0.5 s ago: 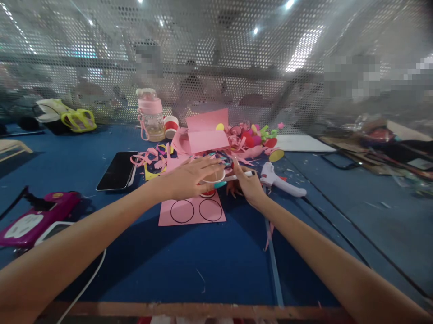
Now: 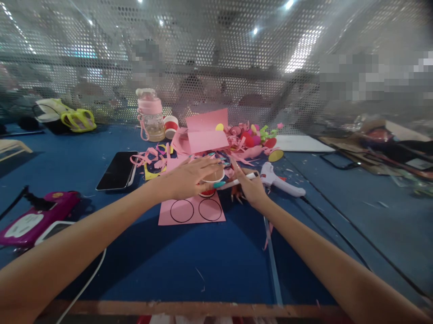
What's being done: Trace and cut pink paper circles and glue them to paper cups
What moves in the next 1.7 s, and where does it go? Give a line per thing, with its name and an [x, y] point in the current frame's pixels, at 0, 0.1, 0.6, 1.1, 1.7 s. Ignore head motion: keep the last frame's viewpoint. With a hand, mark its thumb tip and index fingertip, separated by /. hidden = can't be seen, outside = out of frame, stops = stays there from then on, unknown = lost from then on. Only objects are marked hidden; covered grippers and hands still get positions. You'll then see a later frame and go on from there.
white marker with black end: [237, 181] [238, 183] [218, 229] [200, 212] [204, 218]
left hand: [220, 185]/[225, 167] [220, 185]/[225, 168] [213, 175]/[223, 168] stops
right hand: [233, 165]/[233, 181] [232, 168]/[233, 185] [199, 226]/[209, 221] [195, 206]/[195, 205] [203, 211]/[199, 212]

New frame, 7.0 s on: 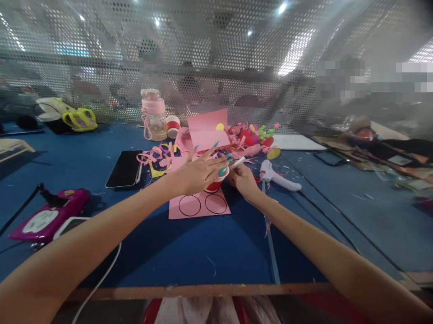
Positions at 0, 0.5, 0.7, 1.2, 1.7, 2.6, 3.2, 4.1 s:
red and white paper cup: [214, 183] [214, 183] [214, 184] [195, 174] [194, 176] [205, 177] [205, 178] [204, 182]
white marker with black end: [236, 164] [241, 169] [248, 167] [240, 171] [233, 173] [239, 175] [257, 170] [220, 202]
pink paper sheet with traced circles: [199, 193] [199, 193] [199, 193] [199, 193] [200, 189] [211, 189] stops
left hand: [226, 172]/[232, 163] [221, 174]/[229, 164] [224, 178]/[230, 167] [209, 169]/[214, 159] [204, 173]/[211, 166] [219, 178]/[219, 161] [219, 175]/[216, 165] [218, 170]/[224, 165]
right hand: [223, 166]/[228, 171] [230, 170]/[230, 178] [239, 163]/[240, 174] [234, 167]/[229, 165] [220, 177]/[226, 168] [230, 180]/[231, 171] [255, 161]/[243, 166] [210, 202]/[209, 203]

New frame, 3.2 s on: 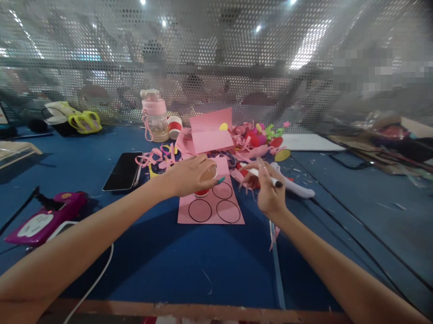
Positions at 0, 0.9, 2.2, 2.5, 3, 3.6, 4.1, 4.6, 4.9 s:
white marker with black end: [261, 176] [219, 210] [238, 193] [240, 186] [236, 184] [236, 192] [237, 195] [236, 190] [229, 196]
left hand: [219, 180]/[216, 169] [217, 174]/[225, 169] stops
right hand: [259, 165]/[245, 170] [208, 210]/[206, 211] [224, 188]/[229, 196] [227, 179]/[232, 188] [221, 179]/[228, 185] [221, 187]/[229, 196] [223, 187]/[230, 198] [223, 182]/[231, 193] [217, 189]/[224, 198]

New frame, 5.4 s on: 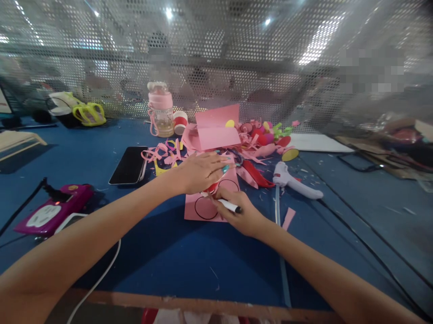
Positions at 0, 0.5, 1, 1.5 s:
white marker with black end: [225, 203] [232, 209] [217, 218] [198, 217]
right hand: [214, 201]/[218, 207] [221, 204]/[229, 213] [209, 212]/[204, 212] [198, 215]/[190, 205]

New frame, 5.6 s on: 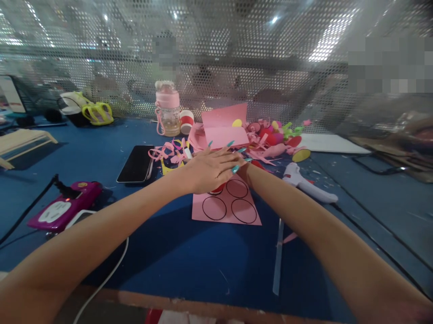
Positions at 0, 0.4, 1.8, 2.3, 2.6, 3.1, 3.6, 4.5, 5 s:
red and white paper cup: [217, 188] [217, 188] [218, 186] [218, 187] [217, 188] [218, 188] [218, 188] [204, 151] [203, 145]
white marker with black end: hidden hidden hidden hidden hidden [247, 160] [252, 167] [256, 171] [260, 173]
pink paper sheet with traced circles: [225, 195] [225, 195] [225, 195] [225, 195] [225, 195] [225, 195] [225, 195] [225, 187] [227, 200]

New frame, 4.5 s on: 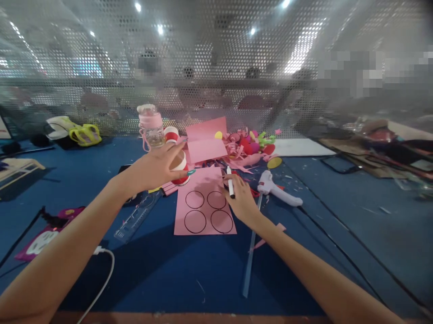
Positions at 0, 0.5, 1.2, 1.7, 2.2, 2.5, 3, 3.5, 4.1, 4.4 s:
red and white paper cup: [179, 171] [177, 167] [206, 190] [209, 191] stops
white marker with black end: [230, 183] [232, 185] [247, 179] [270, 198] [244, 223] [239, 228] [228, 226] [224, 234] [219, 230] [216, 229]
pink paper sheet with traced circles: [204, 199] [205, 212] [192, 221] stops
left hand: [191, 172]/[187, 142] [188, 167]/[187, 139] [212, 201]/[220, 182] [212, 197]/[222, 194] [217, 196]/[220, 177] [209, 179]/[218, 171] [215, 194]/[222, 176] [217, 197]/[220, 175] stops
right hand: [223, 185]/[222, 181] [214, 198]/[224, 186] [239, 180]/[240, 176] [259, 187]/[250, 192] [233, 221]/[233, 224] [230, 227]/[229, 230] [221, 225]/[217, 225] [216, 232]/[210, 233] [214, 229]/[204, 224] [213, 230]/[205, 225]

